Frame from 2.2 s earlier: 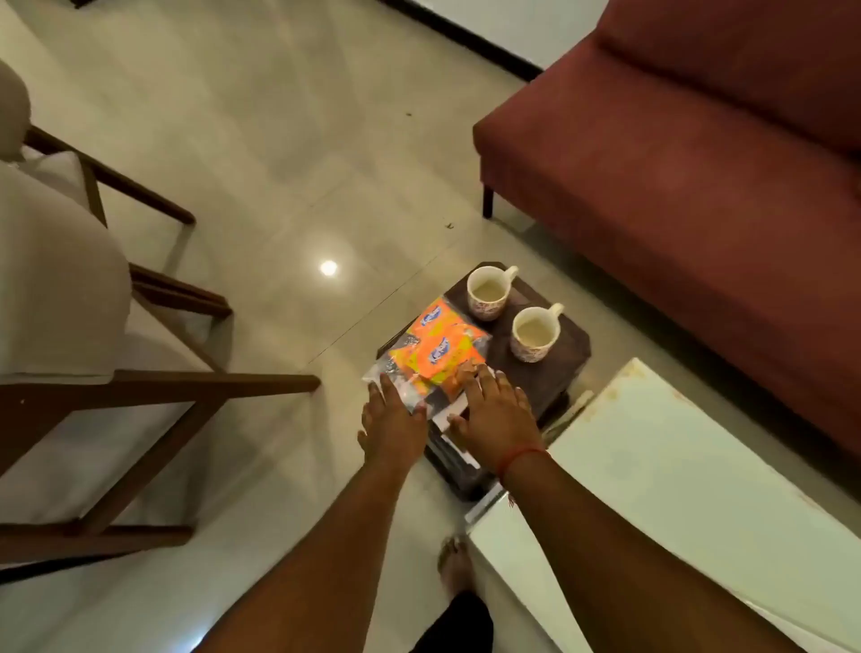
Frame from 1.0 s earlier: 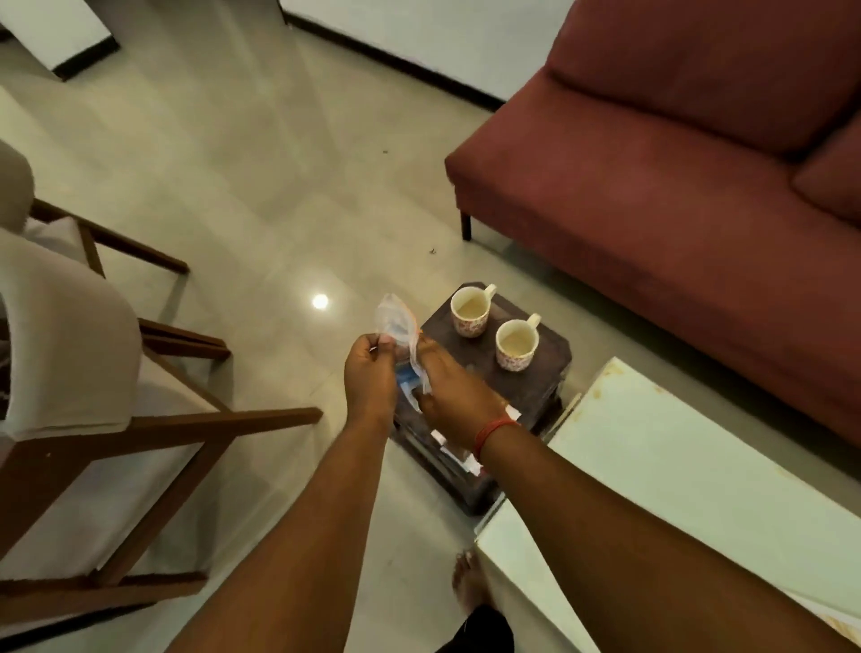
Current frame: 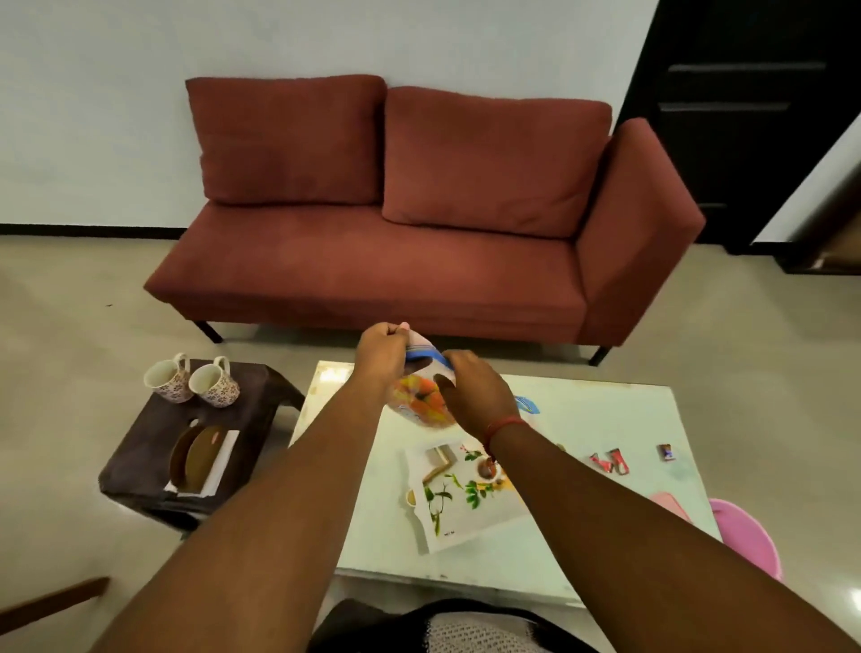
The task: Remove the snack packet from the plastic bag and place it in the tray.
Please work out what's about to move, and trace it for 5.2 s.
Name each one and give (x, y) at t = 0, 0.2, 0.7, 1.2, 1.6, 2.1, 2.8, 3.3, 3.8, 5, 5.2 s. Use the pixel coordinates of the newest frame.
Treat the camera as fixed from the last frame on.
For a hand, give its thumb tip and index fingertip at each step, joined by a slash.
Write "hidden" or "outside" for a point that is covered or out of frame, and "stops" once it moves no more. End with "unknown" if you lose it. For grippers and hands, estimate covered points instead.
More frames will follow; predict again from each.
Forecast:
clear zip bag with blue seal: (422, 382) (435, 396) (434, 387) (451, 359) (499, 347) (509, 378) (505, 370) (531, 367) (483, 403) (401, 467) (413, 463)
orange Kurkure snack packet: hidden hidden hidden hidden hidden hidden hidden (496, 374) (481, 362) (475, 484) (476, 492)
left hand: (403, 325)/(410, 338) (395, 329)/(402, 337) (430, 384)/(448, 389) (455, 365)/(465, 367) (507, 360)/(515, 357) (506, 345)/(515, 356) (463, 348)/(469, 352) (488, 333)/(493, 338) (442, 363)/(444, 367) (354, 450)/(356, 450) (369, 444)/(368, 445)
right hand: (437, 372)/(440, 361) (463, 372)/(458, 379) (449, 396)/(444, 391) (466, 380)/(457, 369) (520, 364)/(509, 361) (527, 357)/(512, 350) (563, 361)/(553, 346) (512, 407)/(500, 395) (523, 354)/(514, 352) (483, 474)/(491, 476) (499, 474)/(496, 473)

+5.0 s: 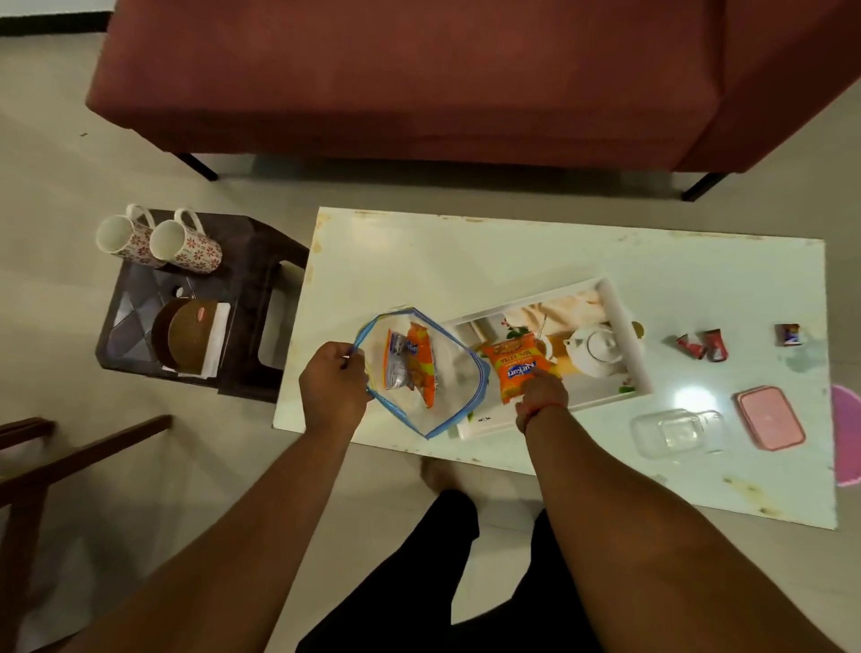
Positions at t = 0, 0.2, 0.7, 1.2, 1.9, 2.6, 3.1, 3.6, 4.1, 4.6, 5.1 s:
clear zip bag with blue seal: (421, 373) (438, 369) (573, 339) (653, 350) (471, 360) (413, 379) (470, 364) (649, 336) (515, 377) (374, 356) (366, 367)
orange Kurkure snack packet: (518, 365) (519, 377) (526, 394) stops
orange Kurkure snack packet: (421, 364) (424, 367) (511, 332) (565, 348) (622, 295) (531, 360) hidden hidden hidden (500, 385) (500, 385)
orange Kurkure snack packet: (397, 361) (400, 366) hidden hidden (466, 387) (404, 379) (437, 365) (473, 352) (524, 335) (538, 296) (499, 332)
left hand: (355, 353)/(358, 352) (374, 347)/(374, 346) (495, 313)/(493, 318) (558, 318)/(568, 325) (404, 358)/(400, 355) (349, 357)/(351, 361) (407, 334)/(408, 342) (549, 307)/(556, 310) (443, 331)/(448, 336) (315, 342)/(319, 343) (309, 344)/(312, 346)
right hand: (532, 370)/(542, 368) (556, 376)/(550, 371) (551, 354)/(541, 338) (604, 337)/(593, 317) (705, 299)/(722, 281) (536, 369)/(544, 378) (538, 336)/(527, 334) (556, 371)/(539, 331) (543, 316)/(537, 319) (554, 295)/(542, 286) (501, 350)/(507, 324)

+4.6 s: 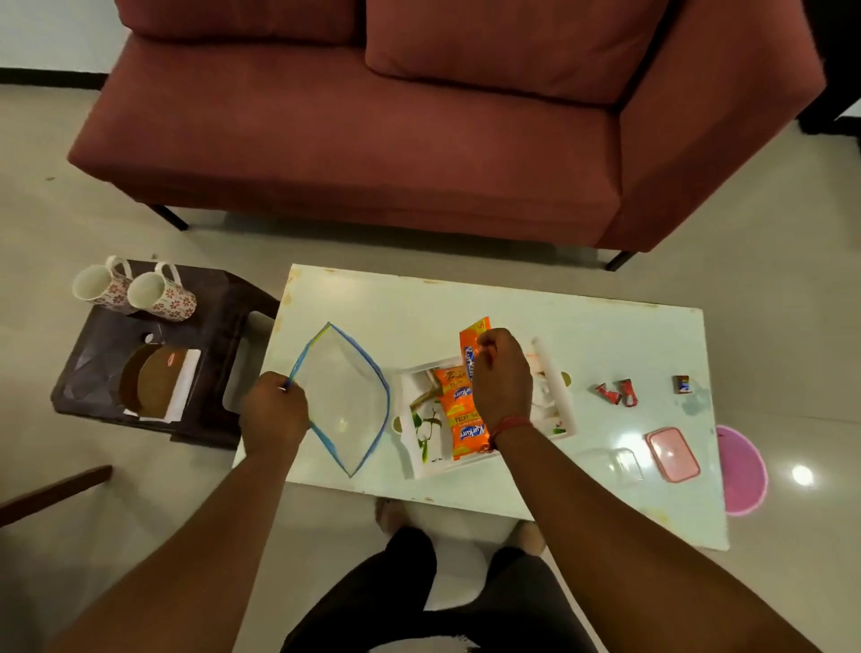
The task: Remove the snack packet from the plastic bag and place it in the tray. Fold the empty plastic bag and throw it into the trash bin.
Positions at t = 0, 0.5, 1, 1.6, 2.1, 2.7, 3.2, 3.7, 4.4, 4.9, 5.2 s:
clear zip bag with blue seal: (340, 399) (332, 409) (407, 377) (559, 295) (573, 296) (541, 321) (552, 289) (567, 230) (554, 236) (572, 199) (560, 222)
orange Kurkure snack packet: (476, 350) (452, 380) (458, 385) (467, 391) stops
left hand: (289, 386)/(293, 387) (282, 388)/(285, 390) (357, 350)/(357, 354) (546, 294)/(564, 304) (509, 230)/(486, 183) (546, 212)/(545, 223) (485, 168)/(478, 196) (420, 110)/(435, 127) (448, 200)/(403, 116) (448, 173)/(455, 126) (427, 152)/(436, 117)
right hand: (487, 350)/(478, 343) (450, 395)/(455, 373) (446, 347)/(450, 362) (570, 299)/(551, 304) (622, 268)/(594, 247) (553, 225)/(571, 246) (655, 226)/(663, 230) (719, 169)/(715, 174) (686, 196)/(719, 146) (706, 179)/(717, 138) (735, 146)/(716, 124)

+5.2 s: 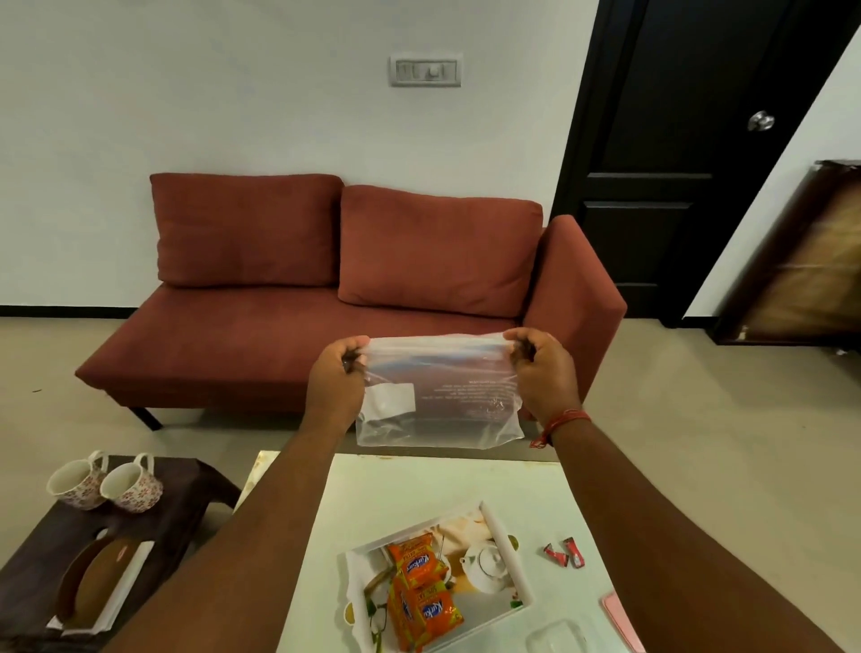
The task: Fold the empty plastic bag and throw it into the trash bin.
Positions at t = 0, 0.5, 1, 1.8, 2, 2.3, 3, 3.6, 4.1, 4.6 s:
clear zip bag with blue seal: (439, 390) (450, 402) (444, 374) (448, 371) (446, 377) (449, 399) (500, 441) (532, 431) (654, 467) (716, 550)
left hand: (359, 357)/(365, 339) (406, 332)/(415, 326) (420, 343)/(419, 353) (416, 358)/(421, 348) (408, 349)/(423, 354) (410, 357)/(420, 362) (488, 430)/(489, 405) (529, 445)/(541, 412) (652, 473)/(679, 413) (728, 549)/(701, 498)
right hand: (516, 347)/(503, 338) (444, 376)/(454, 370) (471, 338)/(462, 336) (468, 366)/(456, 347) (465, 362)/(454, 347) (508, 343)/(478, 357) (542, 440)/(514, 404) (550, 459)/(541, 398) (696, 486)/(677, 455) (765, 567)/(741, 546)

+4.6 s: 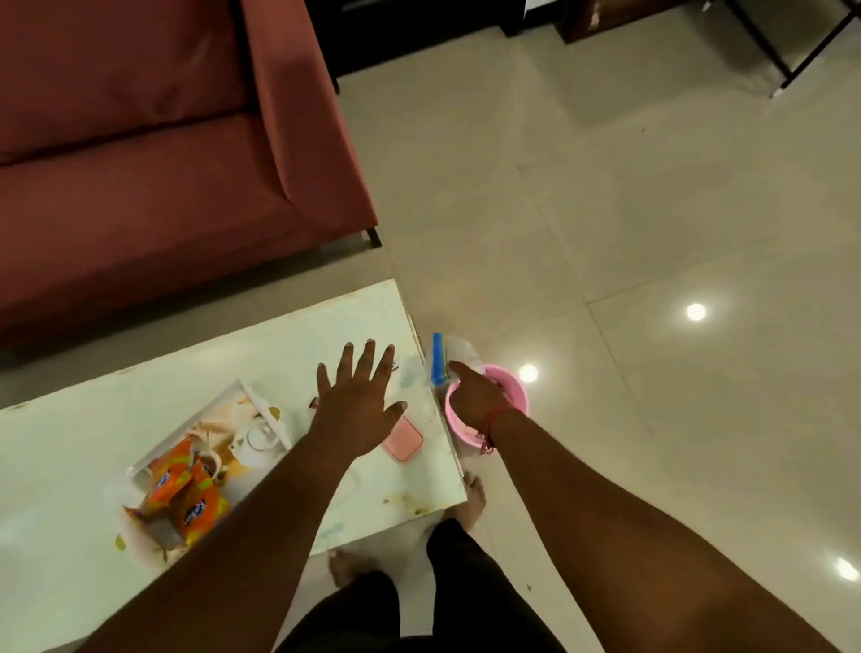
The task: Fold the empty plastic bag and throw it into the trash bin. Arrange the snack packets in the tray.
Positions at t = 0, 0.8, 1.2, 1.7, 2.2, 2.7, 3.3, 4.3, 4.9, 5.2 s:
clear zip bag with blue seal: (453, 361) (482, 397) (488, 404) (488, 404) (488, 404) hidden hidden hidden hidden hidden
orange Kurkure snack packet: (159, 528) (159, 528) (159, 528) (159, 528) (159, 528) (159, 528) (159, 528) (159, 528) (179, 509) (188, 496)
orange Kurkure snack packet: (170, 474) (170, 474) (170, 474) (170, 474) (170, 474) (170, 474) (175, 464) (236, 401) stops
left hand: (406, 397)/(387, 343) (426, 409)/(406, 374) (380, 420)/(359, 376) (91, 564)/(75, 498) outside (73, 561)/(76, 527) (116, 484)/(109, 470) (221, 424)/(230, 417) (166, 483)/(177, 466) (170, 490)/(176, 469)
right hand: (457, 392)/(449, 367) (467, 413)/(473, 394) (417, 417)/(439, 395) (136, 545)/(200, 478) (34, 618)/(92, 530) (133, 527)/(171, 487) (186, 456)/(182, 466) (245, 371)/(247, 374) (214, 507)/(228, 495) (220, 482)/(215, 476)

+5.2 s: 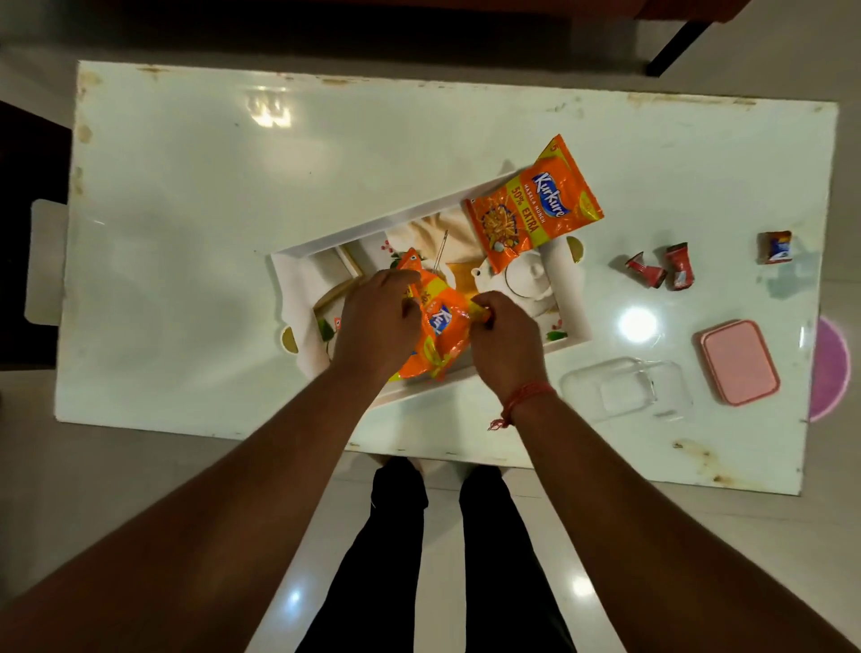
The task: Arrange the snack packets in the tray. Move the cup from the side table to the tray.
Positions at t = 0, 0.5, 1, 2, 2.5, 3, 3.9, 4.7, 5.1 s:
orange Kurkure snack packet: (412, 348) (412, 348) (412, 348) (398, 336) (494, 272) (506, 264) (512, 266) (512, 266) hidden
orange Kurkure snack packet: (435, 320) (535, 305) (556, 294) (540, 315) (540, 315) (540, 315) (540, 315) (540, 315) hidden
left hand: (407, 299)/(416, 271) (504, 337)/(496, 302) (535, 323)/(533, 300) (370, 356)/(368, 328) (473, 308)/(467, 271) (483, 314)/(478, 269) (263, 323)/(240, 274) (12, 270)/outside outside
right hand: (480, 320)/(468, 307) (588, 262)/(572, 230) (611, 253)/(616, 227) (431, 325)/(431, 330) (524, 246)/(529, 239) (549, 243)/(562, 218) (311, 318)/(339, 255) (48, 272)/(96, 207) outside

